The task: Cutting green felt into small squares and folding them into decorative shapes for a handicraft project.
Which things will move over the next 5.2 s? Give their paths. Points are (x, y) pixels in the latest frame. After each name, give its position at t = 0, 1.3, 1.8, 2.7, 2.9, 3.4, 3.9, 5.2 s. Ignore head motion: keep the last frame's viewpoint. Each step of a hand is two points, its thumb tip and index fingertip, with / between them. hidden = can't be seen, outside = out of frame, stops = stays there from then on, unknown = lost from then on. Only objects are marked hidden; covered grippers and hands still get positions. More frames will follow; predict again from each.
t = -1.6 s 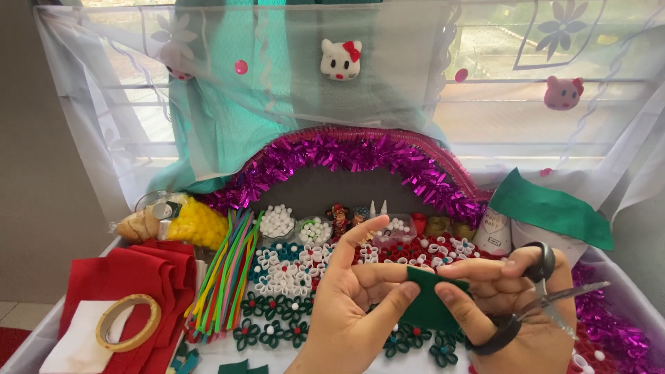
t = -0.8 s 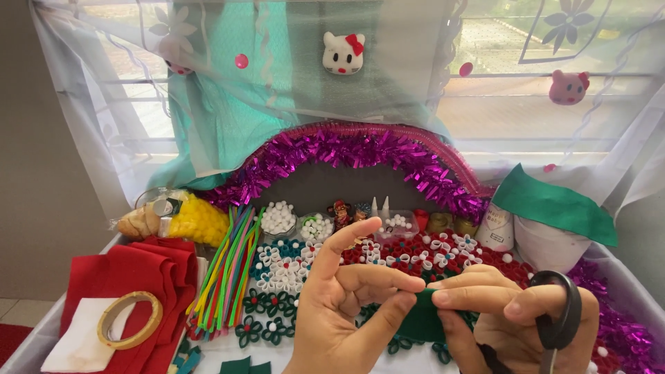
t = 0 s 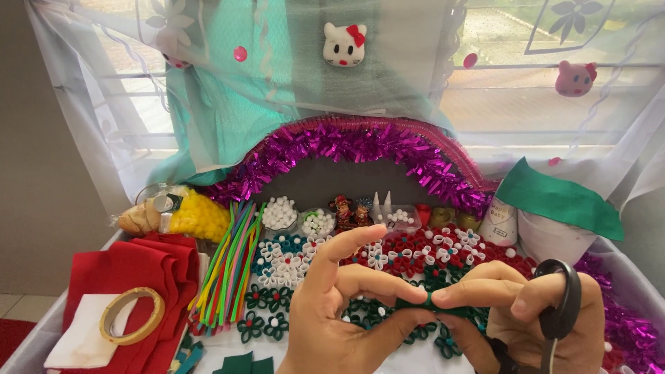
black-handled scissors: (547, 338) (565, 320) (551, 309) (526, 297) (517, 283) (533, 292) (530, 292) (548, 291)
dark green felt piece: (426, 304) (423, 298) (425, 281) (421, 296) (416, 305) (415, 281) (425, 292) (441, 307)
left hand: (428, 306)/(384, 226) (405, 284)/(368, 238) (439, 314)/(405, 258) (418, 293)/(369, 211) (413, 299)/(359, 202) (414, 287)/(352, 207) (423, 287)/(359, 210) (416, 312)/(436, 288)
right hand: (456, 317)/(526, 310) (453, 313)/(505, 286) (446, 296)/(516, 278) (433, 298)/(491, 276) (438, 291)/(487, 270) (439, 288)/(497, 271) (438, 288)/(493, 271) (456, 287)/(511, 271)

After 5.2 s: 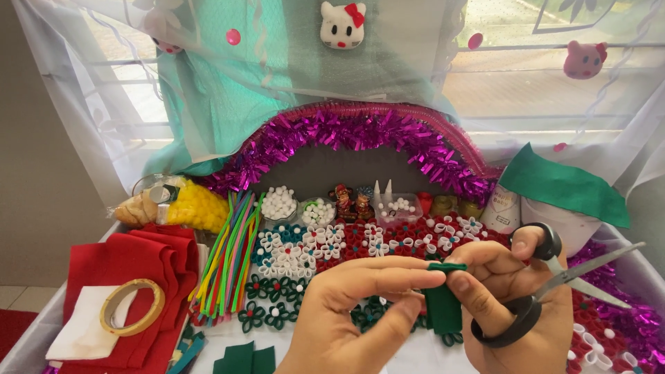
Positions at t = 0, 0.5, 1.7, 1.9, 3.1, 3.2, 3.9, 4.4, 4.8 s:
black-handled scissors: (556, 279) (560, 305) (432, 335) (420, 333) (425, 325) (423, 322) (443, 323) (501, 300) (527, 280)
dark green felt piece: (444, 296) (436, 292) (374, 238) (380, 240) (400, 262) (400, 264) (420, 279) (405, 257) (436, 276)
left hand: (419, 302)/(439, 277) (427, 304)/(433, 273) (362, 258)/(351, 214) (363, 259)/(355, 216) (388, 279)/(376, 238) (389, 281)/(378, 240) (406, 294)/(400, 258) (393, 274)/(387, 235) (412, 294)/(375, 219)
right hand: (460, 276)/(517, 258) (446, 279)/(531, 271) (398, 368)/(379, 338) outside/(369, 364) (436, 360)/outside (399, 312)/outside (462, 362)/(405, 305) (479, 339)/(443, 320) (436, 278)/(497, 256)

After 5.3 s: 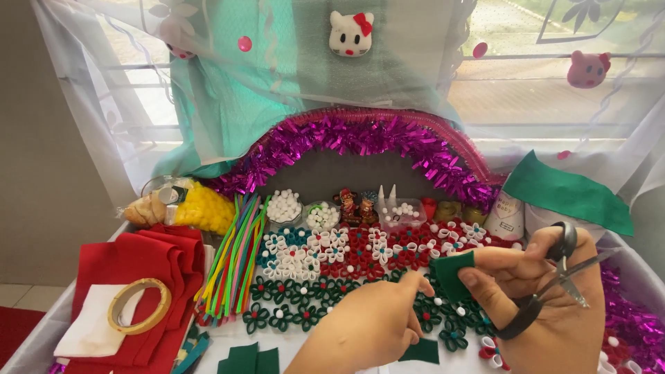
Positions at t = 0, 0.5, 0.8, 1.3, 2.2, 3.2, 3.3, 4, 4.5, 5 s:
black-handled scissors: (558, 277) (541, 291) (567, 341) (552, 340) (502, 287) (507, 284) (508, 286) (522, 285) (545, 296) (547, 295)
dark green felt piece: (453, 274) (433, 297) (434, 304) (420, 294) (419, 276) (417, 283) (417, 280) (428, 274) (438, 269) (443, 273)
left hand: (413, 336)/(430, 293) (431, 304)/(412, 219) (421, 306)/(394, 224) (422, 315)/(392, 232) (422, 276)/(343, 194) (423, 277)/(346, 193) (420, 274)/(346, 192) (421, 286)/(371, 273) (437, 302)/(421, 281) (447, 306)/(449, 276)
right hand: (468, 274)/(531, 255) (450, 295)/(514, 268) (448, 333)/(532, 287) (441, 323)/(532, 303) (413, 296)/(469, 270) (422, 299)/(473, 271) (419, 295)/(475, 271) (428, 293)/(482, 268) (443, 292)/(504, 271) (445, 297)/(505, 268)

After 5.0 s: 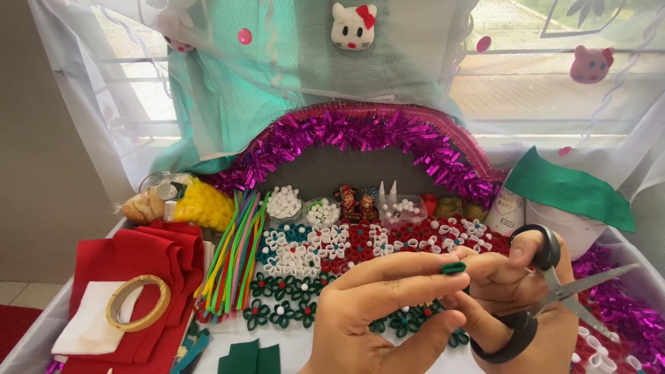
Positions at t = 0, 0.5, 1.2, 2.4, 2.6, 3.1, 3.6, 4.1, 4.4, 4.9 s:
black-handled scissors: (557, 293) (525, 272) (527, 272) (573, 286) (581, 293) (578, 283) (463, 308) (427, 338) (432, 339) (439, 333)
dark green felt piece: (452, 270) (436, 276) (432, 274) (457, 296) (460, 301) (462, 296) (401, 255) (390, 248) (388, 246) (381, 234)
left hand: (459, 305)/(461, 274) (421, 278)/(438, 264) (424, 284)/(437, 258) (440, 313)/(439, 309) (442, 317)/(449, 318) (438, 318)/(463, 312) (396, 274)/(398, 239) (385, 269)/(375, 221) (386, 270)/(374, 221) (379, 255)/(366, 210)
right hand: (452, 294)/(514, 265) (437, 303)/(490, 262) (442, 290)/(494, 265) (471, 297)/(526, 260) (472, 295)/(529, 263) (478, 297)/(527, 259) (423, 354)/(422, 314) outside/(387, 373) outside (412, 360)/(394, 348)

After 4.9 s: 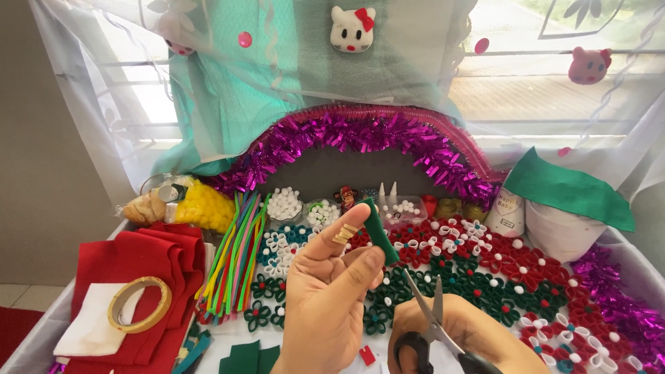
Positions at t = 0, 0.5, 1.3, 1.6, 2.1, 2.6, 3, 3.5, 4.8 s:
black-handled scissors: (436, 330) (429, 328) (437, 319) (432, 320) (448, 317) (455, 321) (462, 326) (464, 319) outside
dark green felt piece: (379, 233) (383, 236) (407, 256) (402, 255) (429, 272) (438, 279) (445, 282) (450, 282) outside
left hand: (377, 253)/(365, 210) (382, 257)/(371, 211) (408, 278)/(396, 239) (399, 274)/(387, 236) (423, 292)/(416, 253) (431, 297)/(427, 263) (439, 300)/(435, 267) (443, 299)/(437, 267) outside
right hand: (410, 357)/(392, 346) (407, 365)/(388, 331) (457, 361)/(382, 319) (443, 365)/(409, 337) (466, 360)/(414, 315) (476, 359)/(422, 307) (480, 363)/(432, 319) (478, 357)/(467, 363) outside

